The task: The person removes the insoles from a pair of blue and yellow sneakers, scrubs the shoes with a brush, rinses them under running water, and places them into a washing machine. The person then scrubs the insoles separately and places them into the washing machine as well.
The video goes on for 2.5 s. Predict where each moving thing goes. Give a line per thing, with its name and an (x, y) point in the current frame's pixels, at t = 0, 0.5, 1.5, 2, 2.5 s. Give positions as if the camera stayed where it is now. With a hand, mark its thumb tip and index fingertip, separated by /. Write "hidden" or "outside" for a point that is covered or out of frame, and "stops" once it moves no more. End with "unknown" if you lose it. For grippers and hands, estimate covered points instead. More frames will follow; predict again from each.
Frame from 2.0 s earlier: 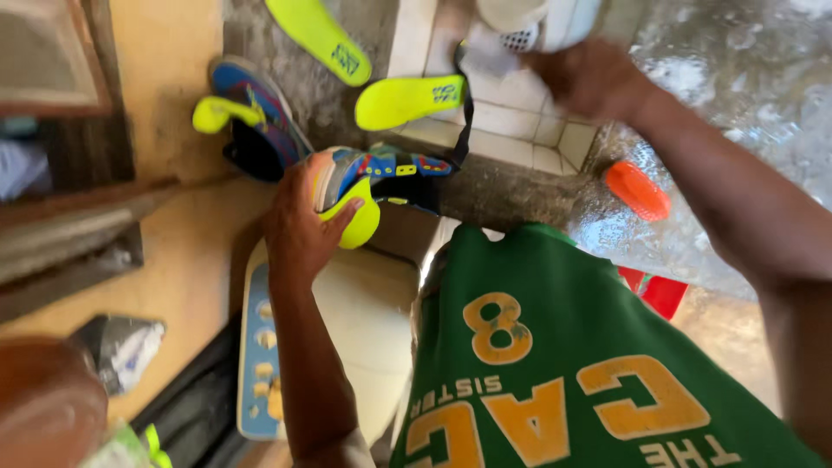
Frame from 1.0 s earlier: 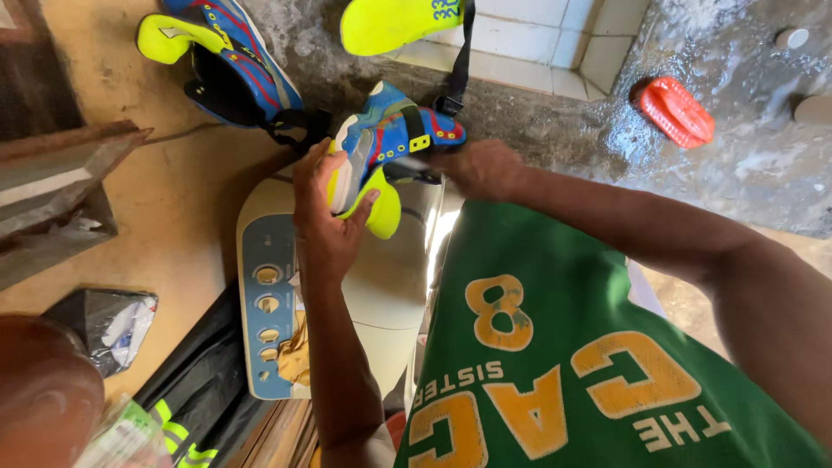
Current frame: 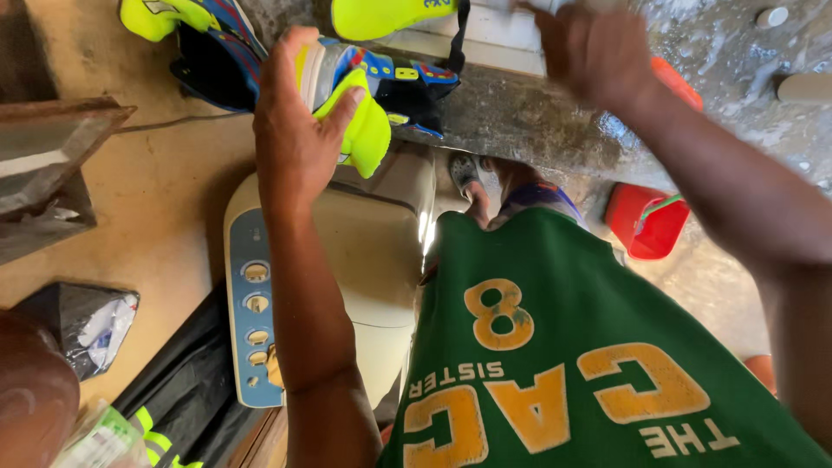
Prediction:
blue and yellow sneaker: (370, 94) (374, 30) (404, 105) (399, 121) (379, 97)
white-handled scrub brush: (517, 7) (481, 52) (421, 128) (466, 125) (563, 102)
left hand: (359, 89)/(308, 32) (359, 6)/outside (391, 135)/(348, 92) (389, 142)/(344, 100) (367, 116)/(317, 76)
right hand: (547, 52)/(526, 17) outside (458, 149)/(427, 120) (495, 147)/(465, 116) (642, 128)/(648, 124)

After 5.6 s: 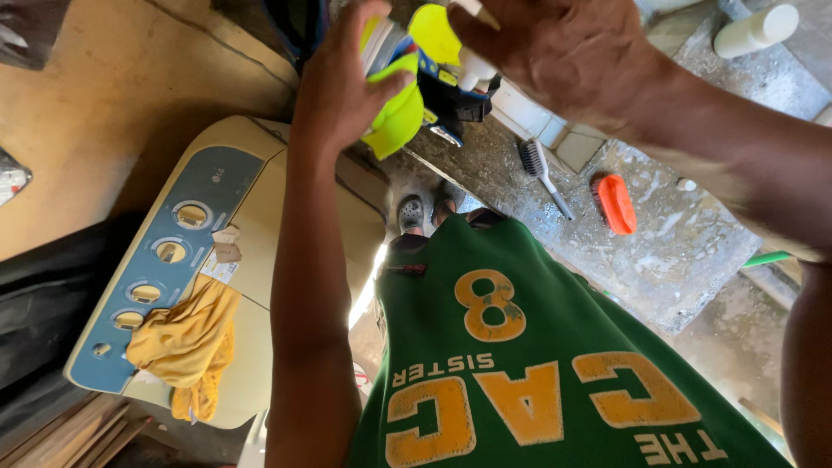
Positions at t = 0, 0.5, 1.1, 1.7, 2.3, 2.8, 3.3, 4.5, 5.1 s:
blue and yellow sneaker: (416, 81) (404, 106) (417, 100) (423, 88) (428, 70) (427, 32) (461, 54) (448, 104) (461, 97)
white-handled scrub brush: (545, 177) (545, 177) (545, 177) (559, 184) (556, 105) (554, 25) (474, 91) (430, 142) (491, 150)
small white squeeze bottle: hidden (462, 97) (733, 167) (726, 227) stops
left hand: (409, 76)/(382, 8) (398, 123)/(364, 60) (399, 111)/(373, 50) (399, 95)/(368, 33) (415, 71)/(384, 5) outside (472, 16)/outside (431, 134)/(410, 73) (447, 116)/(426, 57)

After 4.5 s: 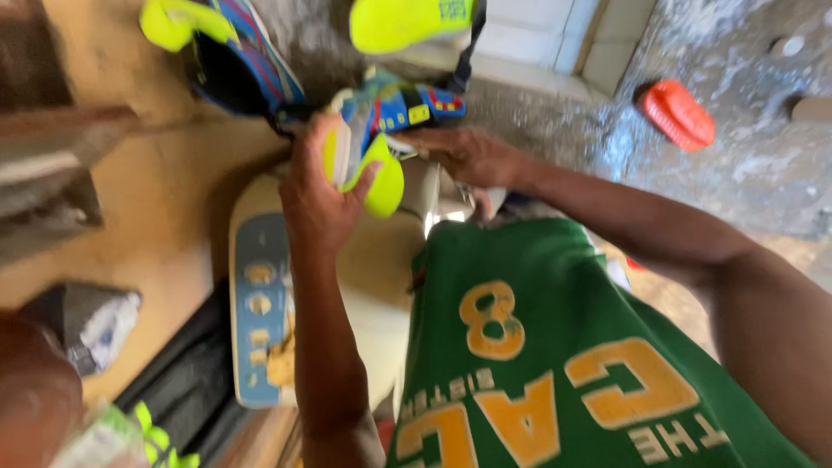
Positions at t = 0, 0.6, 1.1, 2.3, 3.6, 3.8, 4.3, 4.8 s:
blue and yellow sneaker: (386, 127) (394, 117) (407, 106) (375, 109) (392, 110) (383, 107) (410, 79) (352, 89)
white-handled scrub brush: (410, 146) (481, 120) (460, 114) (471, 114) (477, 101) (438, 120) (445, 98) (451, 75)
left hand: (383, 163)/(332, 120) (389, 141)/(337, 99) (413, 124)/(365, 67) (362, 132)/(307, 93) (391, 135)/(339, 92) (371, 136)/(321, 99) (396, 92)/(349, 35) (325, 102)/(275, 71)
right hand: (438, 157)/(410, 132) (510, 147)/(477, 114) (487, 137)/(449, 101) (517, 145)/(474, 110) (497, 128)/(471, 98) (477, 133)/(451, 111) (451, 107)/(431, 90) (505, 99)/(461, 68)

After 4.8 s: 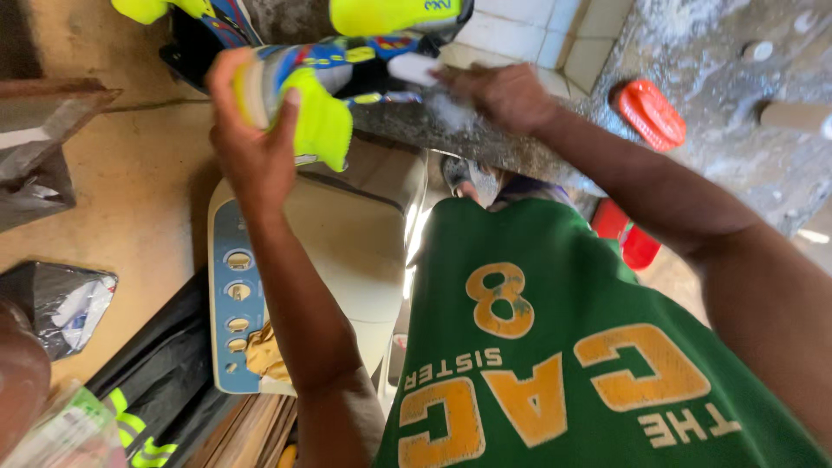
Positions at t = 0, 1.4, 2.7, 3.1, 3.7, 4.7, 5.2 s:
blue and yellow sneaker: (322, 85) (380, 95) (442, 76) (441, 78) (407, 71) outside outside
white-handled scrub brush: (429, 73) outside hidden hidden outside outside outside
left hand: (295, 96)/(244, 63) (515, 56)/(504, 22) outside outside outside outside outside
right hand: (481, 99)/(438, 66) outside/(545, 6) unknown

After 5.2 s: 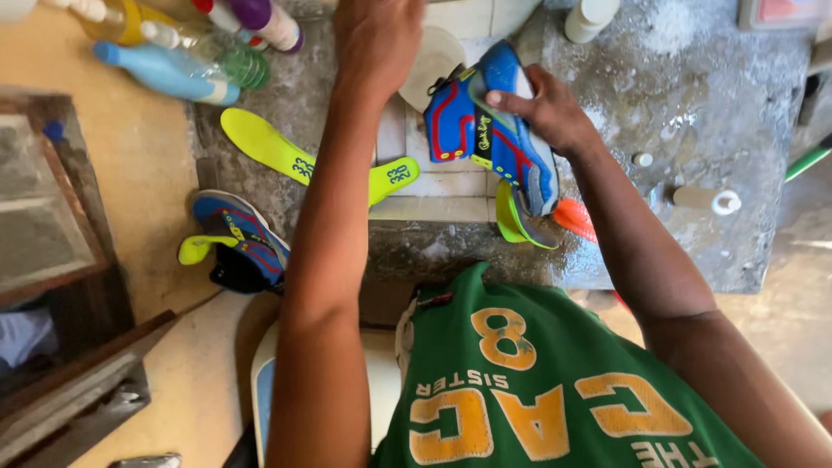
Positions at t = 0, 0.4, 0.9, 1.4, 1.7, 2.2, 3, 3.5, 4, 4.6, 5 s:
blue and yellow sneaker: (494, 134) (499, 119) (487, 93) (524, 83) (508, 89) (488, 105) (507, 58) (512, 56) (503, 44) (495, 50) (494, 67)
right hand: (493, 102)/(514, 88) (492, 74)/(524, 68) (466, 49)/(505, 37) (522, 12)/(533, 23) (510, 5)/(512, 18) (482, 21)/(489, 44) outside outside outside outside (505, 8)/(505, 29)

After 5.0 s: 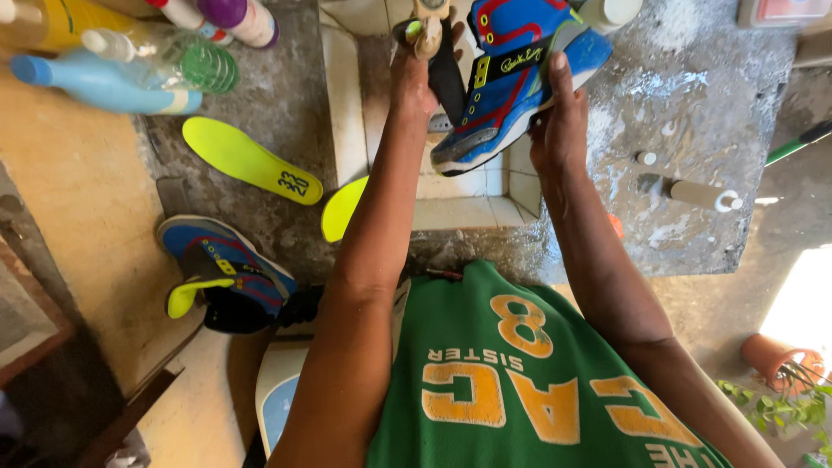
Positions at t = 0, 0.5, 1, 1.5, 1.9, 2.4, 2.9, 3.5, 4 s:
blue and yellow sneaker: (520, 78) (511, 79) (497, 65) (507, 62) (535, 70) (543, 86) (540, 96) (587, 161) (662, 167)
left hand: outside (433, 12)/(436, 9) (468, 52)/(461, 28) (431, 13)/(455, 25) (417, 3)/outside (410, 10)/(431, 21) (407, 10)/(438, 29) (515, 115)/(485, 53) (459, 138)/(462, 142)
right hand: (557, 26)/(534, 37) (533, 27)/(534, 26) outside outside (585, 26)/(561, 20) (583, 59)/(573, 41) (579, 71)/(574, 52) (625, 171)/(622, 113) (768, 142)/(694, 87)

